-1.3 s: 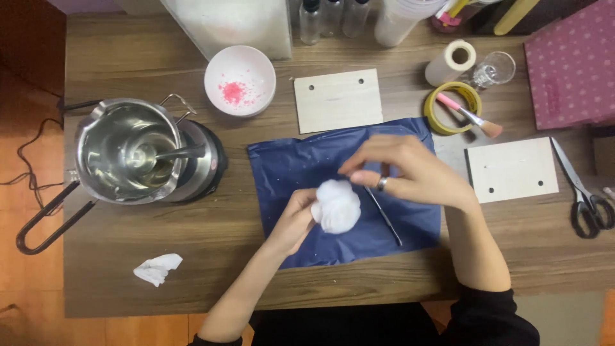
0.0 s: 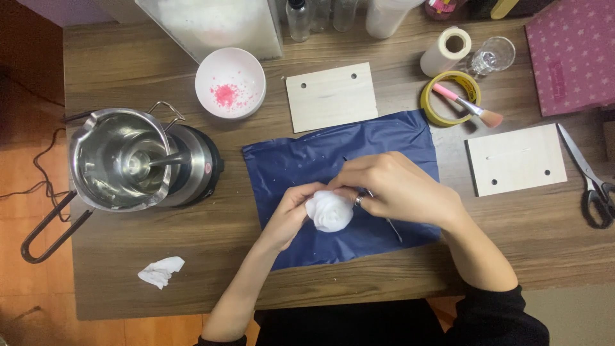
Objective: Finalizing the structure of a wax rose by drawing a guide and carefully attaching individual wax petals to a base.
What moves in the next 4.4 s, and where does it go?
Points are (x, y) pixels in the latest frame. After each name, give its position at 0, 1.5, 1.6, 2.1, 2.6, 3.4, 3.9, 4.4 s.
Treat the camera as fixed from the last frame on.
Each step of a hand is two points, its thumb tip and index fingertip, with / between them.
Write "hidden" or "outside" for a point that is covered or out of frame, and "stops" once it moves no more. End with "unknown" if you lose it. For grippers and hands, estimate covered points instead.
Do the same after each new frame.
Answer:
white wax rose: (330, 210) (327, 211) (328, 212) (329, 212) (330, 212) (296, 199) stops
left hand: (322, 197)/(337, 196) (323, 203)/(334, 200) (325, 203)/(335, 204) (328, 199)/(339, 204) (328, 201)/(339, 197) (303, 192)/(297, 190) (299, 196)/(302, 190) (300, 201)/(302, 197)
right hand: (338, 191)/(340, 195) (335, 191)/(337, 193) (334, 194)/(340, 197) (333, 189)/(340, 194) (323, 193)/(328, 194) (320, 210)/(309, 207) (323, 217)/(310, 208) (324, 226)/(308, 209)

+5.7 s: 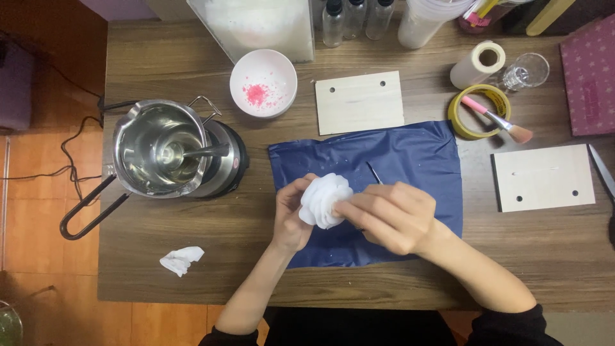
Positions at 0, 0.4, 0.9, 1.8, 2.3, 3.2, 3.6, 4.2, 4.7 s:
white wax rose: (325, 201) (325, 203) (325, 204) (321, 195) (321, 195) (319, 197) (320, 187) (318, 191) (319, 195)
left hand: (321, 200)/(321, 196) (321, 199)/(320, 197) (320, 204)/(320, 200) (315, 201)/(311, 184) (312, 202)/(310, 184) (309, 197)/(310, 190) (316, 193)/(312, 174) (317, 192)/(306, 186) (316, 198)/(308, 185)
right hand: (353, 214)/(339, 206) (355, 213)/(339, 206) (358, 217)/(338, 208) (333, 186)/(334, 185) (335, 188)/(335, 188) (342, 188)/(334, 194) (344, 193)/(339, 189) (341, 220)/(331, 219) (338, 214)/(336, 225)

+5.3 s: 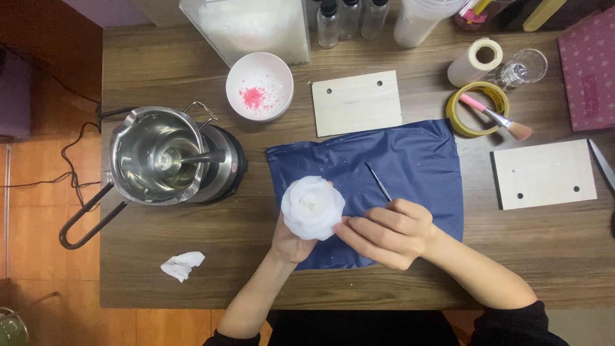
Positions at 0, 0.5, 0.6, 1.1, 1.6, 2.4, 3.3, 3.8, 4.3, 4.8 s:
white wax rose: (312, 207) (310, 208) (308, 207) (311, 211) (317, 212) (312, 215) (329, 218) (331, 209) (326, 204) (324, 203)
left hand: (310, 212)/(304, 192) (306, 215)/(304, 190) (308, 216)/(306, 190) (306, 222)/(296, 204) (312, 224)/(301, 205) (306, 226)/(296, 207) (325, 218)/(328, 209) (327, 203)/(334, 191) (324, 205)/(321, 200) (318, 204)/(319, 196)
right hand: (342, 217)/(339, 228) (346, 212)/(345, 222) (355, 216)/(346, 216) (338, 217)/(341, 222) (342, 212)/(347, 223) (339, 221)/(337, 226) (352, 217)/(347, 215) (361, 216)/(346, 214) (353, 201)/(347, 201) (347, 201)/(346, 200)

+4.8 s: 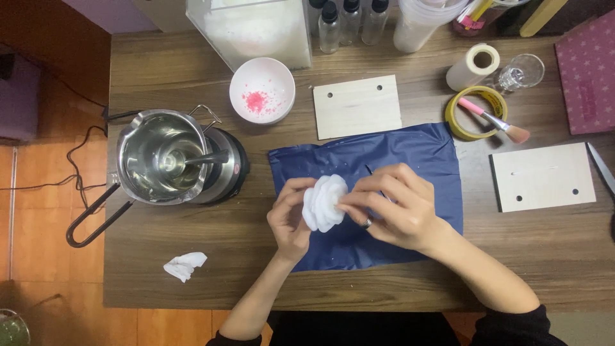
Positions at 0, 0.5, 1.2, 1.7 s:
white wax rose: (324, 203) (325, 192) (332, 193) (333, 197)
left hand: (318, 204)/(319, 196) (320, 199)/(312, 180) (329, 204)/(318, 194) (322, 213)/(321, 205)
right hand: (347, 201)/(345, 200) (336, 181)/(339, 182) (333, 180)/(331, 191) (343, 189)/(332, 199)

